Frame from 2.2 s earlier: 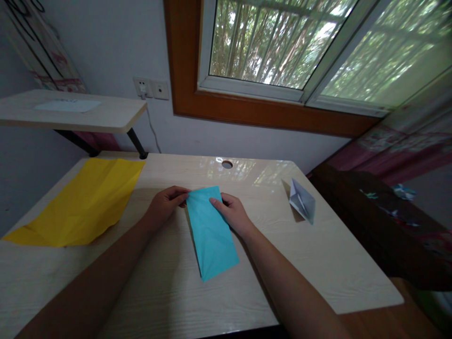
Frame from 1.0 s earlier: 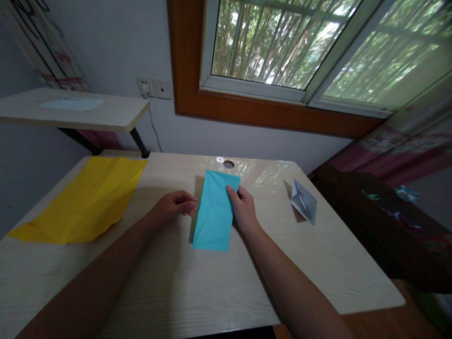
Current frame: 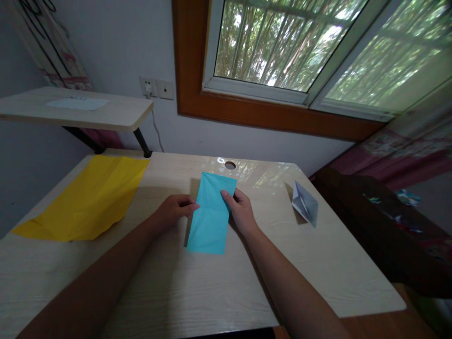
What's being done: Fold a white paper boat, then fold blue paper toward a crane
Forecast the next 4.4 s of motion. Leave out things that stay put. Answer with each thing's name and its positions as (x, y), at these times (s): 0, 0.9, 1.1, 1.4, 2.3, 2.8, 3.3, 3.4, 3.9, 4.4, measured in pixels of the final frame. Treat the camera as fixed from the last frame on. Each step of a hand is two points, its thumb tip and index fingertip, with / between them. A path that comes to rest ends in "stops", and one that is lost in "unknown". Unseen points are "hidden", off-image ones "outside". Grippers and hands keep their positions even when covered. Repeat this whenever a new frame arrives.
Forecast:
blue paper sheet: (211, 213) (213, 188) (213, 188) (213, 188) (215, 186) (215, 183) (202, 170) (201, 170) (200, 172) (201, 173)
left hand: (199, 207)/(194, 212) (196, 200)/(193, 204) (196, 201)/(192, 205) (197, 202)/(193, 205) (199, 208)/(196, 210) (203, 211)/(200, 215) (199, 199)/(194, 204) stops
right hand: (223, 193)/(219, 193) (217, 199)/(214, 198) (217, 198)/(213, 196) (213, 206)/(213, 192) (212, 206)/(216, 190) (211, 206)/(216, 191) (218, 197)/(222, 191) (221, 195)/(225, 189) (217, 199)/(221, 186) (221, 197)/(223, 185)

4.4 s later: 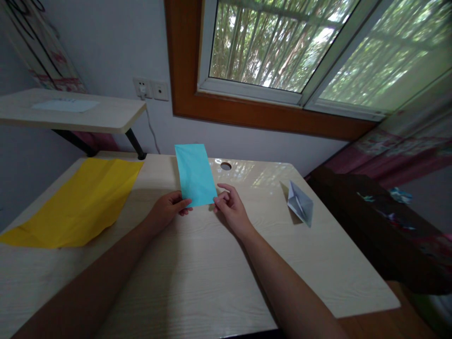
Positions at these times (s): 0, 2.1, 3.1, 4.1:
blue paper sheet: (196, 175) (187, 194) (192, 221) (200, 196)
left hand: (193, 201)/(188, 206) (185, 196)/(185, 188) (193, 206)/(193, 194) (178, 188)/(170, 171)
right hand: (216, 199)/(218, 187) (210, 208)/(206, 197) (208, 213)/(207, 189) (218, 205)/(214, 199)

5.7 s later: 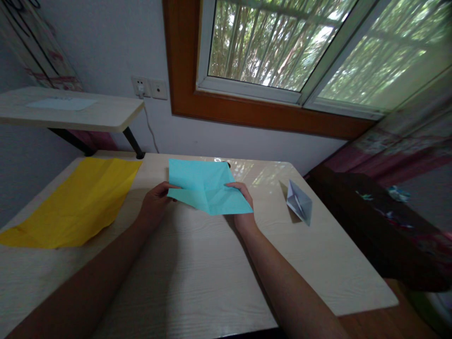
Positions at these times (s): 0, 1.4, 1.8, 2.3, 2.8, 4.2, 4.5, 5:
blue paper sheet: (206, 187) (194, 191) (198, 200) (199, 201) (200, 202) (198, 207) (204, 204) (206, 205)
left hand: (180, 192)/(179, 192) (175, 186)/(159, 168) (181, 192)/(179, 185) (179, 188)/(176, 179) (179, 189)/(179, 187) (174, 185)/(174, 182) (180, 193)/(185, 186) (200, 226)/(208, 204)
right hand: (230, 196)/(227, 187) (222, 196)/(228, 186) (223, 192)/(230, 179) (226, 191)/(230, 181) (228, 189)/(230, 184) (227, 190)/(226, 187) stops

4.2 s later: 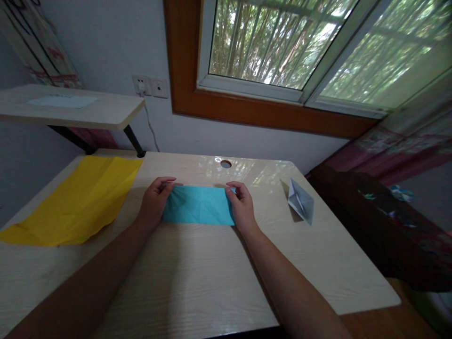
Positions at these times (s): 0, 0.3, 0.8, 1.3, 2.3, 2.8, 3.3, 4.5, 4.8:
blue paper sheet: (199, 205) (204, 202) (207, 204) (205, 203) (197, 196) (200, 194) (189, 185) (202, 190) (204, 186)
left hand: (174, 184)/(175, 180) (181, 192)/(185, 184) (201, 224)/(209, 203) (194, 210)/(205, 209) (192, 206)/(199, 205) (189, 203)/(197, 202) (178, 193)/(184, 190) (187, 200)/(192, 199) (179, 192)/(180, 190)
right hand: (228, 189)/(227, 186) (232, 187)/(231, 185) (232, 188)/(231, 187) (230, 190)/(229, 189) (200, 212)/(197, 204) (207, 205)/(203, 205) (231, 189)/(228, 187) (220, 197)/(217, 195) (231, 189)/(228, 188)

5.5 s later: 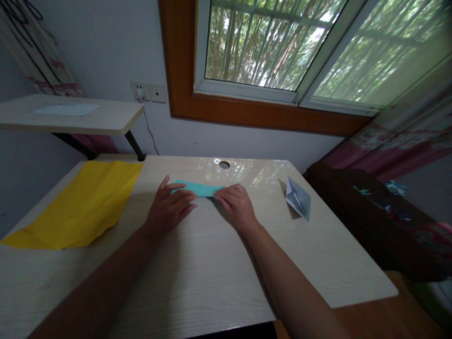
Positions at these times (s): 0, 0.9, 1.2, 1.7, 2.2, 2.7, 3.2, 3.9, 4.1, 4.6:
blue paper sheet: (201, 190) (199, 194) (189, 188) (193, 191) (191, 193) (192, 193) (205, 189) (204, 196) (203, 197) (200, 202)
left hand: (193, 205)/(197, 199) (190, 204)/(196, 205) (184, 197)/(187, 196) (189, 202)/(193, 201) (193, 206)/(196, 205) (194, 206)/(197, 206) (186, 197)/(187, 195) (167, 184)/(167, 186) (160, 181)/(164, 183) (174, 187)/(172, 180)
right hand: (217, 198)/(214, 196) (211, 205)/(209, 204) (225, 192)/(222, 192) (212, 200)/(209, 196) (207, 206)/(204, 204) (210, 204)/(205, 203) (232, 187)/(229, 186) (239, 187)/(235, 189) (238, 186)/(234, 189) (232, 187)/(228, 189)

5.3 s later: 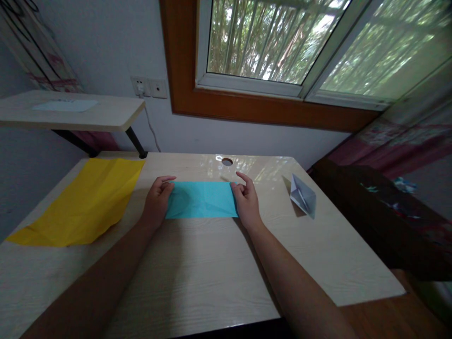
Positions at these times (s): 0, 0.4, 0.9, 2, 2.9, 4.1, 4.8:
blue paper sheet: (201, 200) (201, 200) (201, 200) (202, 201) (203, 217) (199, 201) (202, 211)
left hand: (173, 184)/(175, 179) (173, 183)/(174, 178) (172, 183)/(175, 179) (180, 185)/(178, 177) (190, 194)/(190, 192) (179, 184)/(178, 182) (190, 193)/(189, 193)
right hand: (234, 184)/(236, 173) (233, 185)/(231, 177) (232, 185)/(230, 178) (231, 186)/(228, 179) (213, 200)/(213, 203) (226, 188)/(227, 180) (225, 189)/(227, 177)

